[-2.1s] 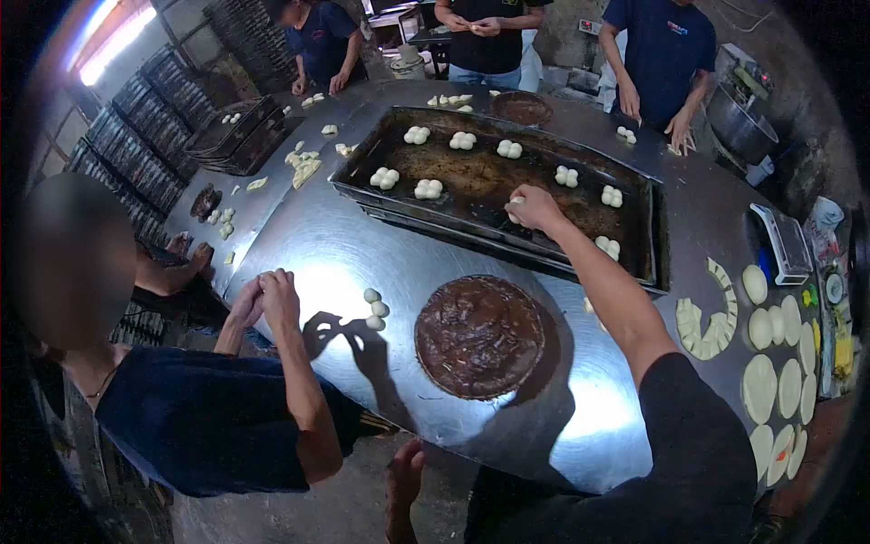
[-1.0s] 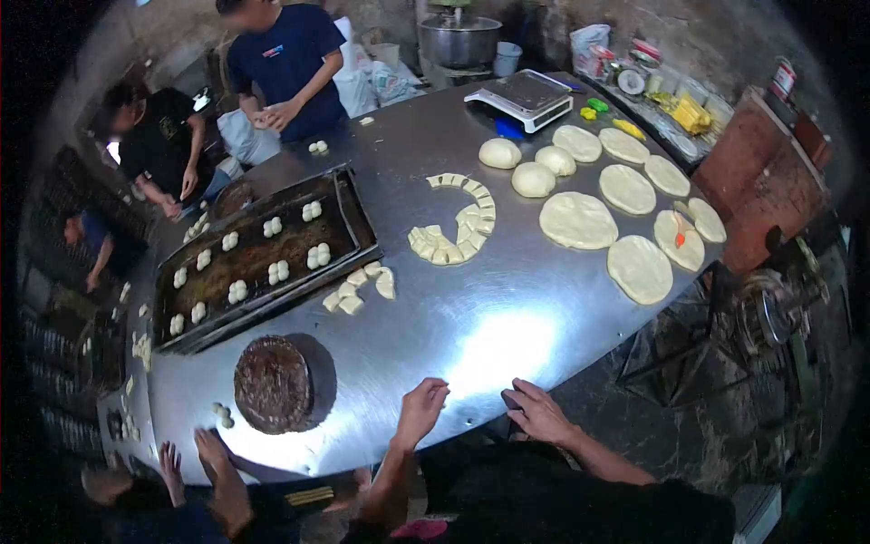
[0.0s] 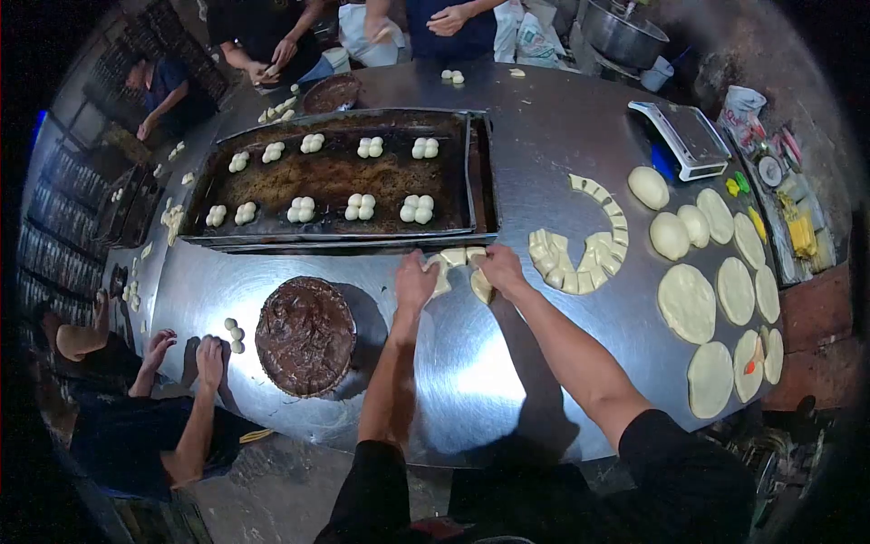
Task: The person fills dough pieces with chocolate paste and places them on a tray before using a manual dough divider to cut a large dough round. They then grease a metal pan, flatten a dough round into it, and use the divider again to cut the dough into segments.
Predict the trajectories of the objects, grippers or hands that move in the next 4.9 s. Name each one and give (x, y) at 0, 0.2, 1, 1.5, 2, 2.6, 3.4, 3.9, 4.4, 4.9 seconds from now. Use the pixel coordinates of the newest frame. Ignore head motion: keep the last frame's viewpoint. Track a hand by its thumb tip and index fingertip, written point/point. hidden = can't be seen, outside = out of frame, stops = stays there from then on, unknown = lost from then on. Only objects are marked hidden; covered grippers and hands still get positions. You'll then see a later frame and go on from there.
small dough piece: hidden hidden (505, 385) (425, 423) (459, 433) (409, 424) (352, 410) (394, 460) (346, 441) (417, 442)
small dough piece: hidden hidden (509, 361) (464, 356) stops
bunch of cut dough pieces: (439, 272) (451, 258) (413, 368) stops
left hand: (435, 265)/(423, 254) (449, 264)/(441, 254) (505, 396)/(493, 385) (418, 422)/(422, 412) (435, 432)/(436, 418) (363, 449)/(350, 433) (347, 422)/(352, 410) (388, 461)/(383, 449) (347, 439)/(348, 421) (420, 447)/(425, 427)
right hand: (478, 253)/(485, 250) (465, 262)/(471, 255) (508, 380)/(517, 371) (459, 385)/(457, 367) (464, 435)/(461, 423) (342, 354)/(313, 339) (357, 416)/(334, 402) (410, 472)/(392, 464) (346, 458)/(344, 450) (428, 453)/(432, 450)

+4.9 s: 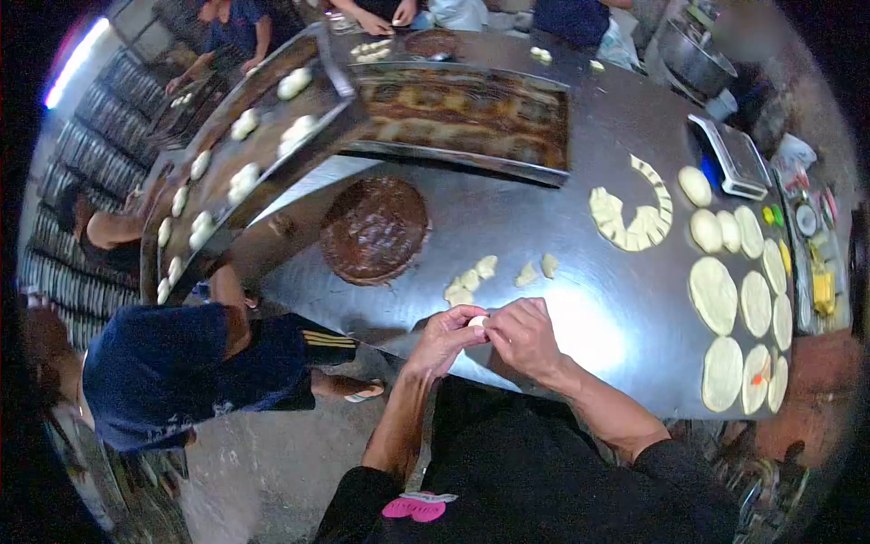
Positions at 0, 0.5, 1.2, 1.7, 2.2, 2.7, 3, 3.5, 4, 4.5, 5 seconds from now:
small dough piece: (478, 322) (579, 342) hidden hidden (519, 298) stops
small dough piece: (526, 275) (528, 273) (502, 333) (447, 332) (455, 329) (536, 328) (467, 295) (399, 255) (459, 309) (458, 335) (433, 311)
left hand: (480, 328)/(487, 312) (522, 267)/(516, 262) (496, 332)/(495, 319) (443, 329)/(441, 320) (448, 321)/(452, 316) (517, 326)/(523, 317) (469, 328)/(459, 304) (388, 338)/(389, 326) (435, 314)/(438, 310) (447, 336)/(446, 324) (418, 306)/(426, 297)
right hand: (489, 331)/(495, 327) (590, 357)/(589, 351) (590, 308)/(594, 307) (555, 322)/(552, 318) (511, 306)/(511, 283) (540, 329)/(533, 312) (473, 290)/(471, 268) (405, 255)/(393, 252) (471, 311)/(453, 293) (463, 329)/(460, 316) (435, 313)/(429, 301)

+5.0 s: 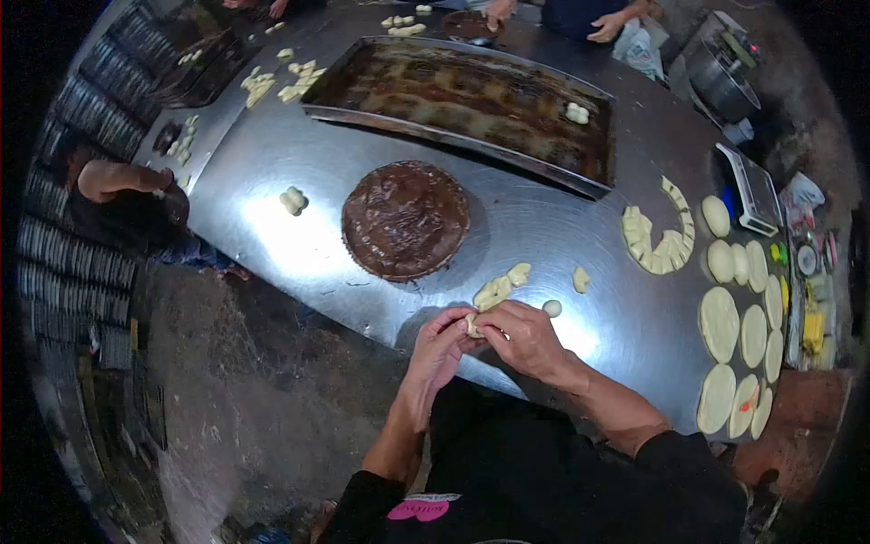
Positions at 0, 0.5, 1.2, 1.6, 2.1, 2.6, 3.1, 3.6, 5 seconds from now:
small dough piece: (474, 325) (578, 348) hidden hidden (563, 311) stops
small dough piece: (580, 279) (580, 279) (567, 342) (547, 356) (506, 348) (557, 351) (495, 304) (436, 249) (460, 331)
left hand: (461, 320)/(469, 309) (589, 359)/(589, 345) (563, 350)/(571, 341) (548, 356)/(545, 346) (510, 344)/(507, 333) (558, 344)/(559, 335) (505, 344)/(494, 317) (423, 340)/(425, 326) (447, 329)/(459, 314)
right hand: (484, 331)/(480, 318) (596, 359)/(599, 356) (623, 329)/(625, 326) (616, 323)/(616, 322) (567, 322)/(572, 297) (573, 355)/(567, 342) (506, 285)/(507, 258) (441, 248)/(423, 240) (471, 340)/(468, 329)

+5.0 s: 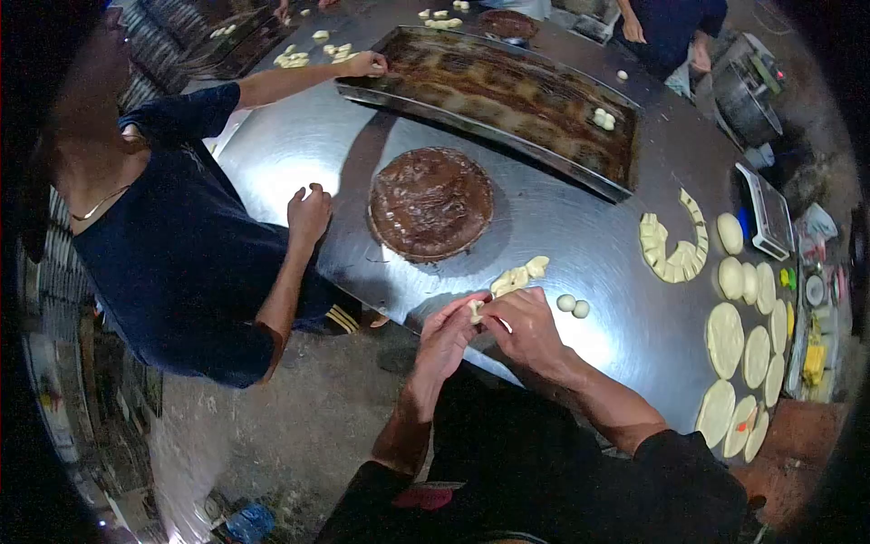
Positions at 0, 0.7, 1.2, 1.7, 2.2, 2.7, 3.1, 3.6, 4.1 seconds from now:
small dough piece: (477, 311) (611, 349) (608, 337) (605, 324) (601, 310) (569, 286) stops
small dough piece: (502, 288) (502, 288) (510, 317) (517, 324) (531, 337) (558, 332) (545, 309) (441, 240) (482, 298)
left hand: (466, 307)/(478, 294) (498, 308)/(484, 308) (508, 323)/(494, 310) (503, 336)/(505, 329) (531, 332)/(525, 329) (554, 332)/(558, 321) (539, 326)/(539, 308) (427, 324)/(426, 313) (456, 303)/(460, 295)
right hand: (489, 318)/(487, 306) (611, 375)/(614, 372) (597, 338)/(596, 334) (617, 354)/(619, 354) (604, 309)/(616, 293) (560, 332)/(558, 320) (562, 308)/(558, 289) (449, 253)/(431, 244) (495, 300)/(475, 279)

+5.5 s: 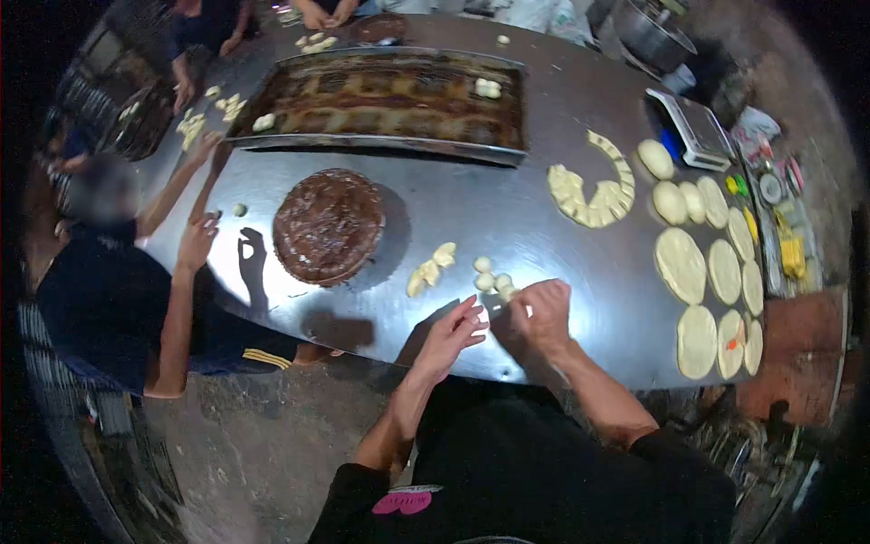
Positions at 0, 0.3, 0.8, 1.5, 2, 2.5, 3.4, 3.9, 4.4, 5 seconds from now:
small dough piece: (485, 282) (485, 282) (485, 282) (485, 282) (498, 291) (498, 294) (486, 134) (478, 135) (478, 135) hidden
small dough piece: (503, 283) (503, 283) (503, 283) (503, 283) (513, 294) hidden hidden (487, 139) (487, 139) hidden
small dough piece: (483, 264) (483, 264) (483, 264) (494, 273) (501, 280) (498, 218) (490, 127) (480, 129) (480, 129) hidden
small dough piece: (510, 294) (553, 315) (538, 294) (517, 266) (513, 283) hidden hidden (488, 134) (488, 134) hidden
left hand: (474, 316)/(477, 301) (472, 353)/(474, 344) (463, 364)/(462, 351) (488, 263)/(487, 241) (506, 299)/(505, 253) (395, 369)/(382, 351) (379, 319)/(378, 311) (389, 309)/(390, 302) (633, 429)/(634, 422) (696, 463)/(690, 462)
right hand: (515, 302)/(520, 301) (566, 335)/(560, 326) (532, 304)/(531, 303) (518, 268)/(526, 244) (513, 301)/(520, 260) (488, 306)/(487, 274) (478, 130)/(483, 122) (458, 171)/(464, 157) (610, 471)/(614, 460) (746, 507)/(753, 502)

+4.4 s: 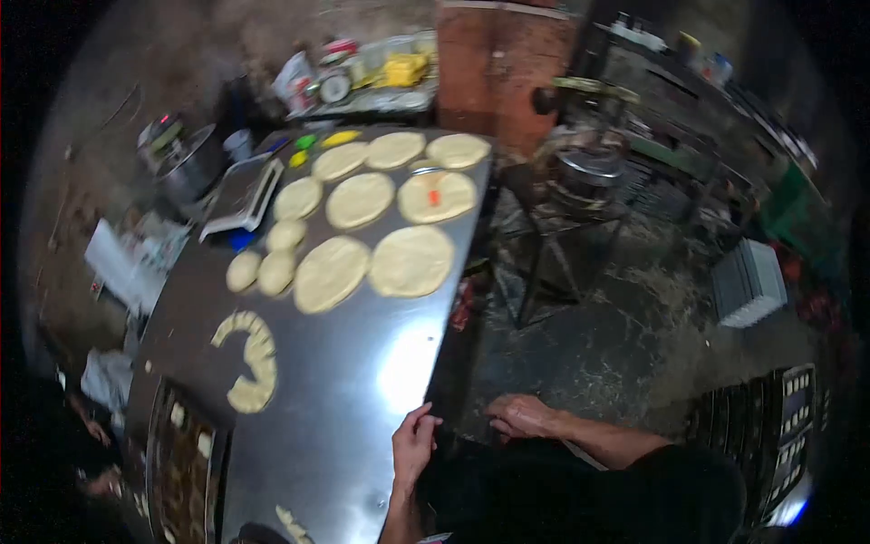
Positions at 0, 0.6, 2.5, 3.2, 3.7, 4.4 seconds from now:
long metal dough divider lever: hidden hidden (628, 175) (631, 154) (634, 163) hidden
left hand: (429, 418)/(429, 406) (566, 227)/(565, 234) (602, 94)/(601, 90) (669, 207)/(667, 204) (662, 218)/(664, 213) unknown
right hand: (495, 423)/(487, 413) (618, 176)/(613, 162) (681, 248)/(688, 246) (681, 237)/(686, 239) (670, 245)/(673, 245) unknown

